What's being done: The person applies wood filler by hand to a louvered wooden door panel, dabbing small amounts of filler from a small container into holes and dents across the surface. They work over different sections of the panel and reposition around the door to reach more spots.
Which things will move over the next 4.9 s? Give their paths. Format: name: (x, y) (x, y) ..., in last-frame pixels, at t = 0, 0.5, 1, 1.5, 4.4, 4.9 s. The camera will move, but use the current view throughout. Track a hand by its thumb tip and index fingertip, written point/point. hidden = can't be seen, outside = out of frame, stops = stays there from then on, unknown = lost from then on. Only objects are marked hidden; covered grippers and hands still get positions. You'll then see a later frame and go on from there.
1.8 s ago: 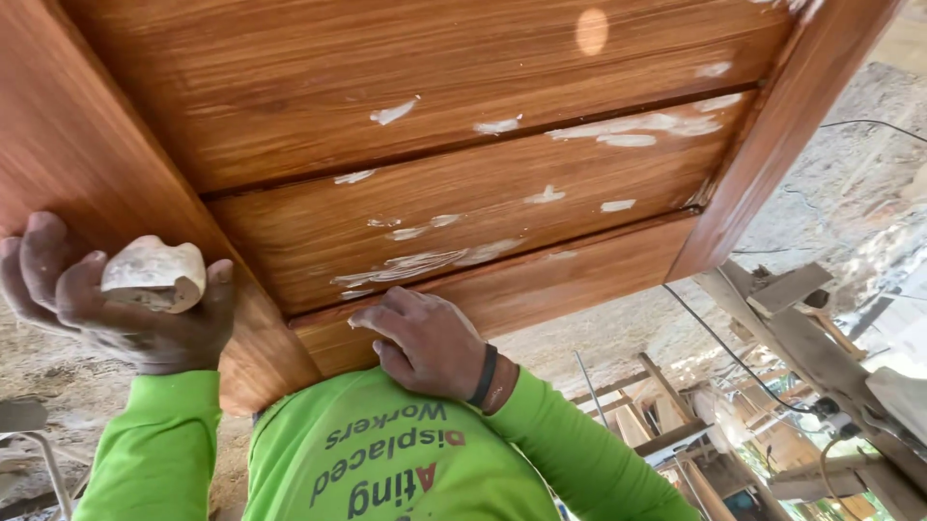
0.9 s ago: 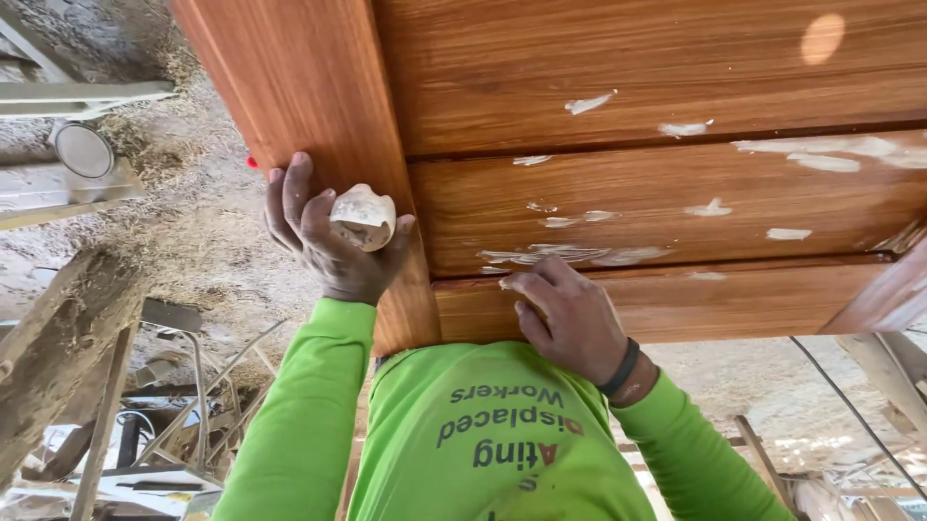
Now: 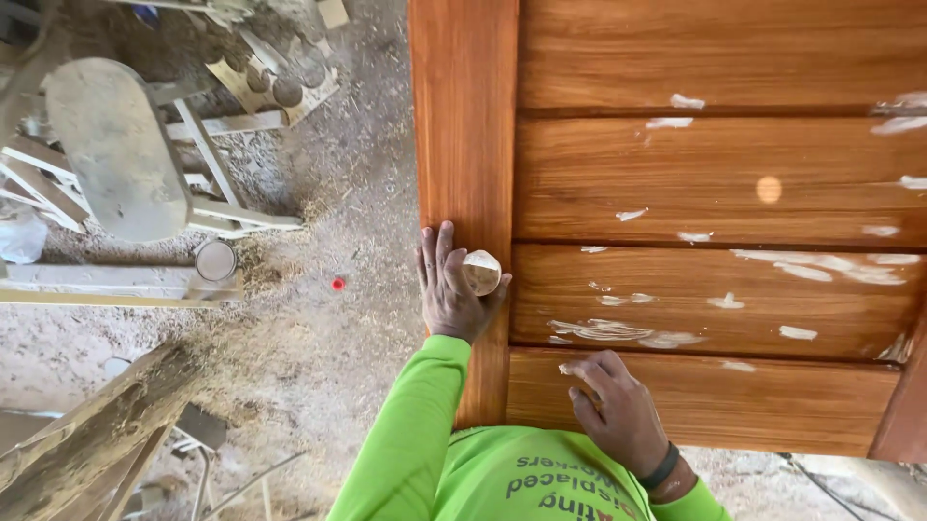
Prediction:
small plastic cup of wood filler: (481, 272) (484, 297) (475, 427) (290, 369) hidden hidden
left hand: (506, 272)/(465, 256) (511, 306)/(462, 254) (491, 450)/(478, 393) (314, 387)/(287, 337) unknown
right hand: (575, 391)/(566, 368) (579, 449)/(577, 421) (564, 442)/(560, 409) (473, 394)/(484, 363) unknown

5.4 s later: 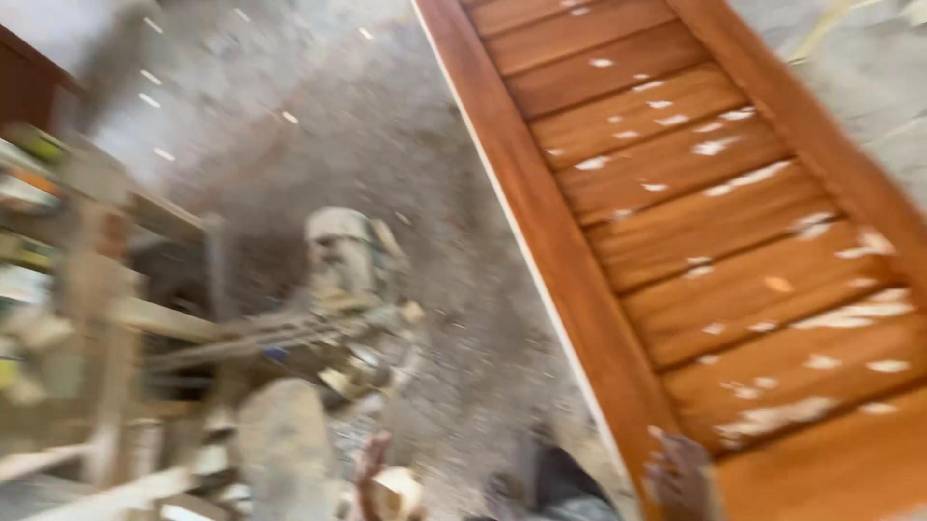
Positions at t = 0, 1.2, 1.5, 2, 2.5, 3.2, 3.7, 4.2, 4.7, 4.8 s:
small plastic cup of wood filler: hidden (416, 252) (377, 182) (410, 106) (426, 59) outside outside stops
right hand: (652, 460)/(654, 425) (591, 260)/(592, 234) (566, 216)/(574, 195) (549, 155)/(562, 140) (534, 71)/(545, 54) (480, 7)/outside outside outside/(469, 2) stops

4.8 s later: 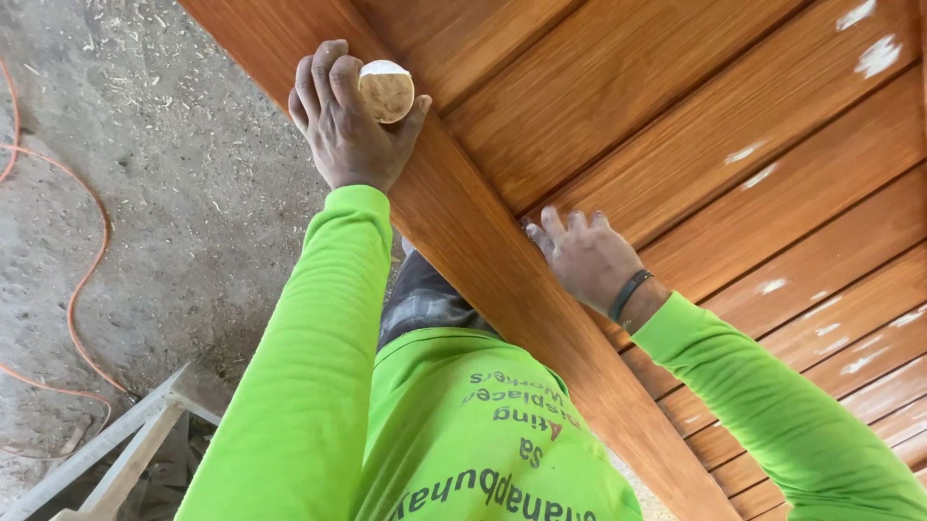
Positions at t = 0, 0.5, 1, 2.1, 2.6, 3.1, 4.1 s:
small plastic cup of wood filler: (384, 93) (381, 93) (383, 92) (389, 95) (361, 99) outside outside
left hand: (428, 97)/(358, 63) (427, 95)/(354, 61) (417, 105)/(362, 66) (423, 105)/(365, 63) (400, 128)/(348, 62) outside outside
right hand: (555, 245)/(532, 223) (559, 248)/(539, 235) (591, 246)/(572, 244) (549, 201)/(557, 159) (507, 135)/(518, 81) (464, 89)/(482, 38) (444, 103)/(468, 65)

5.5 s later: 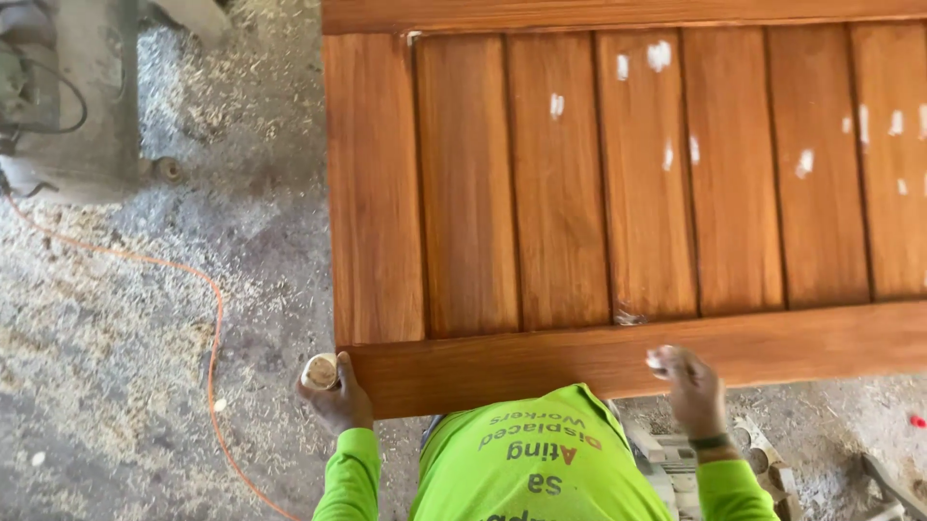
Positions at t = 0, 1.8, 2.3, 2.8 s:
small plastic cup of wood filler: (322, 373) outside outside outside
left hand: (342, 356)/(301, 376) (624, 382)/(688, 371) (537, 401)/(532, 334) outside
right hand: (668, 355)/(653, 365) outside outside outside

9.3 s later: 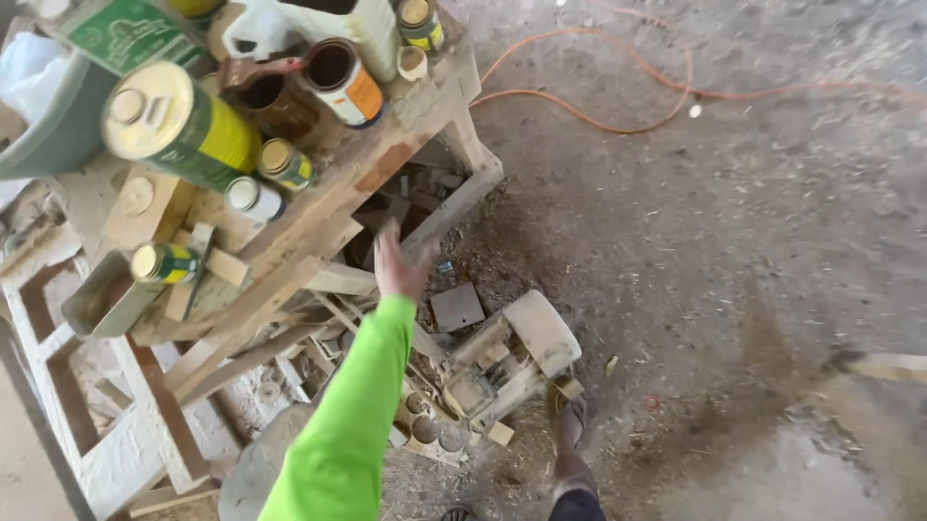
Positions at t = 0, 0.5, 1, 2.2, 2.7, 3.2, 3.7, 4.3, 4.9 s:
small plastic cup of wood filler: (413, 62) (416, 52) (579, 208) outside outside outside outside outside outside
left hand: (434, 247)/(390, 224) (423, 67)/(377, 53) (551, 234)/(528, 212) outside outside outside outside outside outside

